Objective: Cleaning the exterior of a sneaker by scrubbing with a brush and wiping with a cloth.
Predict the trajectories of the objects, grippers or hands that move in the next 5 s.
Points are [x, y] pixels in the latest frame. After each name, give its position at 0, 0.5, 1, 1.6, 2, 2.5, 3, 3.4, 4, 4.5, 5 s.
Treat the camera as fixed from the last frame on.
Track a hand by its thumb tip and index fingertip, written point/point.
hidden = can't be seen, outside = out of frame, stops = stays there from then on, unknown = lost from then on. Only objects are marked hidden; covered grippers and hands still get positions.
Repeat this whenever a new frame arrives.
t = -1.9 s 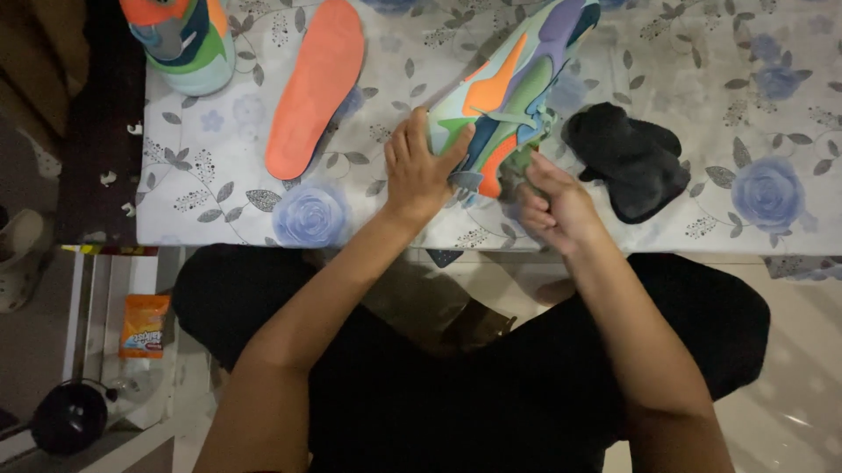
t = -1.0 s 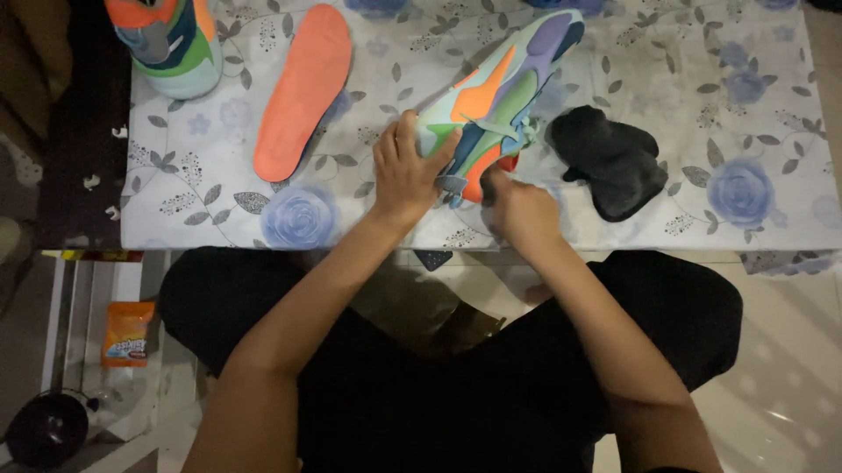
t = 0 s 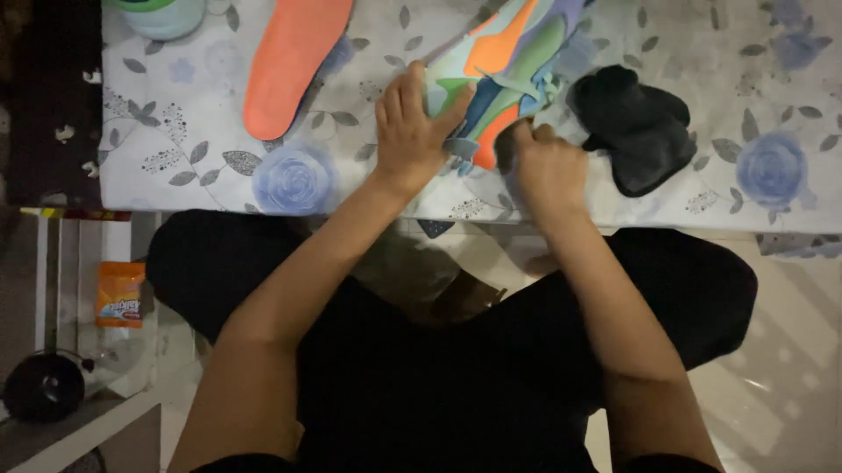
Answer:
multicolored sneaker: [513, 59] [513, 58] [516, 55] [522, 47] [515, 48] [519, 52] [513, 51] [506, 38] [523, 55] [520, 49] [516, 53]
green scrub brush: [507, 145] [521, 137] [499, 155] [505, 147] [508, 135] [505, 145] [523, 134] [502, 132] [500, 152] [515, 128] [501, 148]
left hand: [426, 113]/[468, 87] [441, 106]/[468, 84] [422, 111]/[468, 84] [416, 116]/[475, 75] [426, 122]/[470, 75] [439, 123]/[473, 79] [438, 138]/[469, 81] [437, 127]/[456, 68] [433, 113]/[479, 80] [432, 141]/[469, 81] [432, 128]/[468, 75]
right hand: [530, 150]/[528, 129] [529, 134]/[540, 145] [507, 167]/[497, 141] [510, 164]/[497, 134] [506, 142]/[503, 126] [528, 148]/[523, 139] [536, 124]/[534, 132] [495, 153]/[496, 146] [513, 163]/[514, 158] [525, 115]/[534, 135] [526, 149]/[522, 138]

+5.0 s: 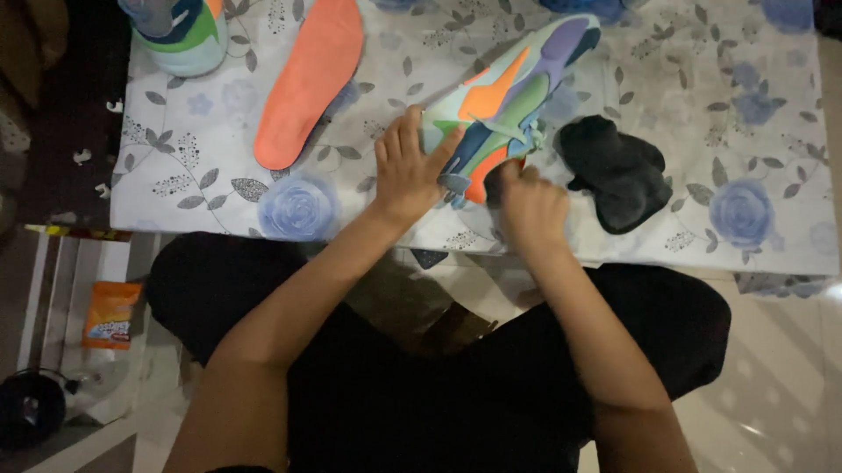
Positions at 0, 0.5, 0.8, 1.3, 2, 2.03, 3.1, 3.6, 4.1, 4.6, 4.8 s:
green scrub brush: [495, 185] [498, 179] [506, 164] [499, 177] [526, 166] [522, 165] [493, 182] [504, 165] [497, 172] [503, 175] [523, 162]
left hand: [431, 165]/[465, 121] [428, 166]/[459, 118] [433, 177]/[460, 121] [418, 154]/[465, 120] [429, 163]/[461, 119] [431, 164]/[462, 118] [434, 146]/[455, 122] [432, 154]/[463, 112] stops
right hand: [518, 186]/[514, 176] [506, 188]/[489, 166] [514, 161]/[514, 167] [522, 186]/[510, 169] [532, 169]/[519, 157] [528, 170]/[518, 154] [492, 187]/[467, 169] [511, 159]/[514, 163] [520, 176]/[515, 164] [514, 178]/[498, 157] [528, 159]/[517, 154]

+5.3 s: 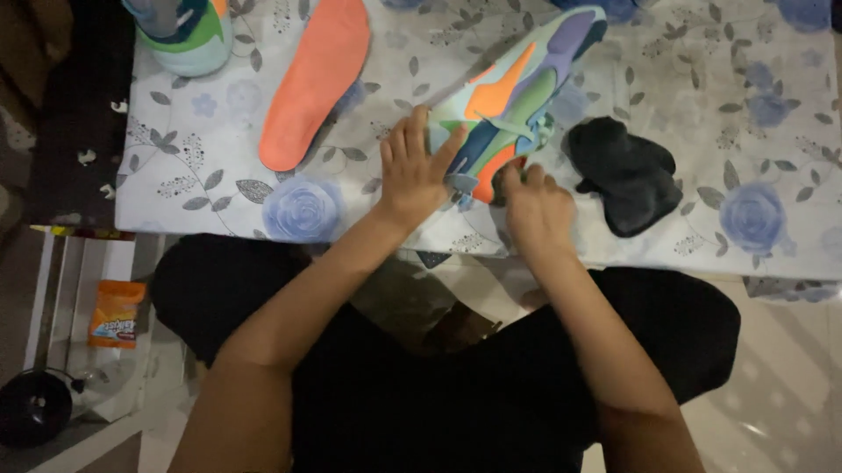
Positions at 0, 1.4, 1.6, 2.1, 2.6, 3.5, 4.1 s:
green scrub brush: [500, 184] [500, 180] [501, 176] [530, 161] [498, 175] [533, 158] [504, 173]
left hand: [426, 158]/[467, 122] [433, 162]/[467, 120] [436, 161]/[466, 119] [441, 176]/[464, 116] [442, 168]/[458, 113] [443, 171]/[464, 116] [446, 157]/[460, 119]
right hand: [513, 183]/[517, 181] [511, 192]/[516, 166] [512, 183]/[513, 176] [534, 152]/[541, 168] [501, 191]/[494, 171] [540, 145]/[545, 184] [527, 172]/[523, 170]

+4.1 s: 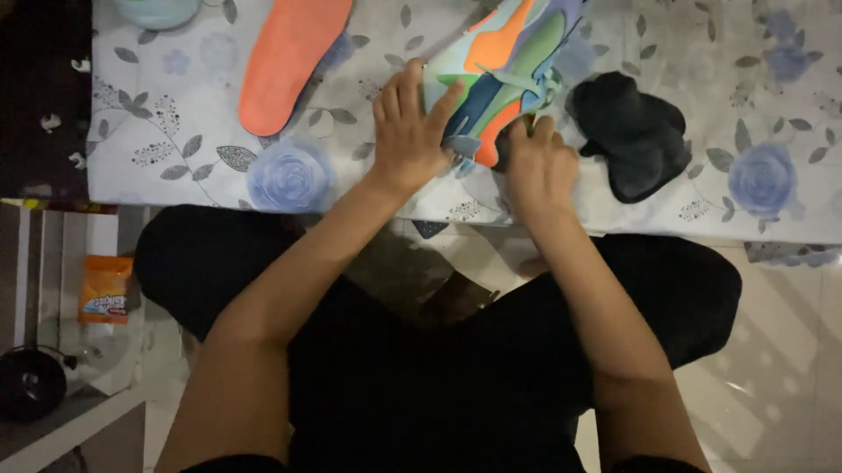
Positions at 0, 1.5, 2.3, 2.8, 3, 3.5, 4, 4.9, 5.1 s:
multicolored sneaker: [510, 58] [518, 52] [519, 54] [514, 44] [509, 34] [505, 43] [510, 43] stops
right hand: [530, 140]/[525, 138] [498, 172]/[491, 135] [509, 157]/[509, 153] [489, 147]/[484, 151] [511, 135]/[495, 118] [493, 154]/[489, 142] [515, 144]/[512, 149] [512, 153]/[499, 135] [530, 139]/[522, 129]

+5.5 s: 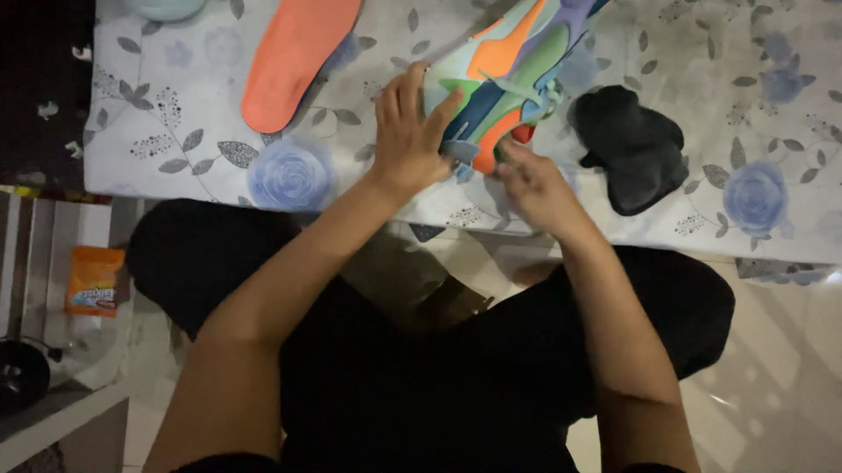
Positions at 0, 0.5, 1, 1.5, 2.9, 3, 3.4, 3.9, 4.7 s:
multicolored sneaker: [513, 66] [503, 57] [514, 63] [513, 52] [478, 19] [458, 21] outside outside outside
green scrub brush: [503, 152] [509, 131] [509, 147] [548, 124] [657, 27] outside outside outside outside
left hand: [438, 134]/[461, 89] [458, 148]/[455, 81] [445, 133]/[465, 86] [463, 142]/[463, 86] [445, 107]/[402, 43] [437, 103]/[384, 44] [422, 94]/[403, 27] [366, 99]/[392, 89] [360, 62]/[393, 89]
right hand: [501, 162]/[484, 138] [505, 135]/[515, 142] [525, 151]/[531, 124] [550, 120]/[553, 131] [683, 53]/[681, 105] outside/[654, 45] outside outside outside

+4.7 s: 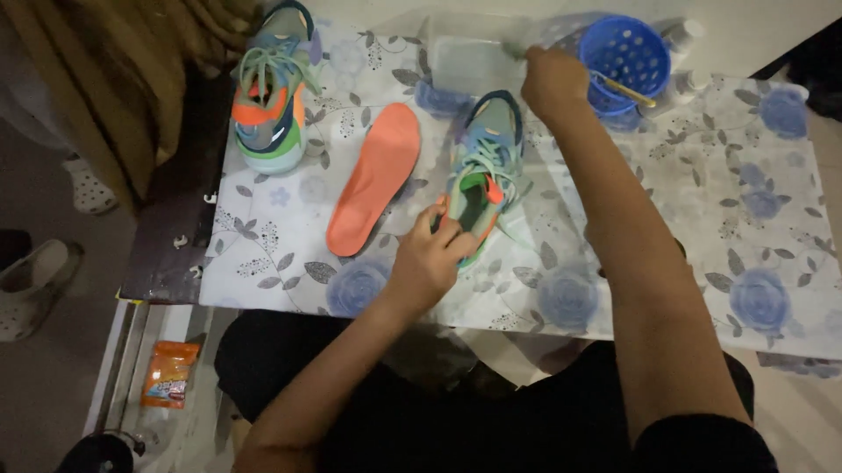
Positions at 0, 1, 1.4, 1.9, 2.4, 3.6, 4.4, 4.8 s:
multicolored sneaker: [483, 173] [500, 171] [533, 196] [523, 184] [520, 191] stops
green scrub brush: [517, 51] [562, 239] [560, 258] [528, 255] [526, 265] [530, 258] [522, 255] [527, 261]
left hand: [435, 231]/[461, 252] [504, 256]/[496, 246] [486, 290]/[527, 217] [486, 264]/[513, 199] [488, 271]/[509, 206] stops
right hand: [541, 79]/[533, 60] [581, 259]/[579, 240] [560, 268]/[552, 250] [530, 263]/[528, 260] [532, 282]/[526, 281] [533, 275]/[529, 274] [531, 269]/[529, 259] [540, 292]/[531, 273]

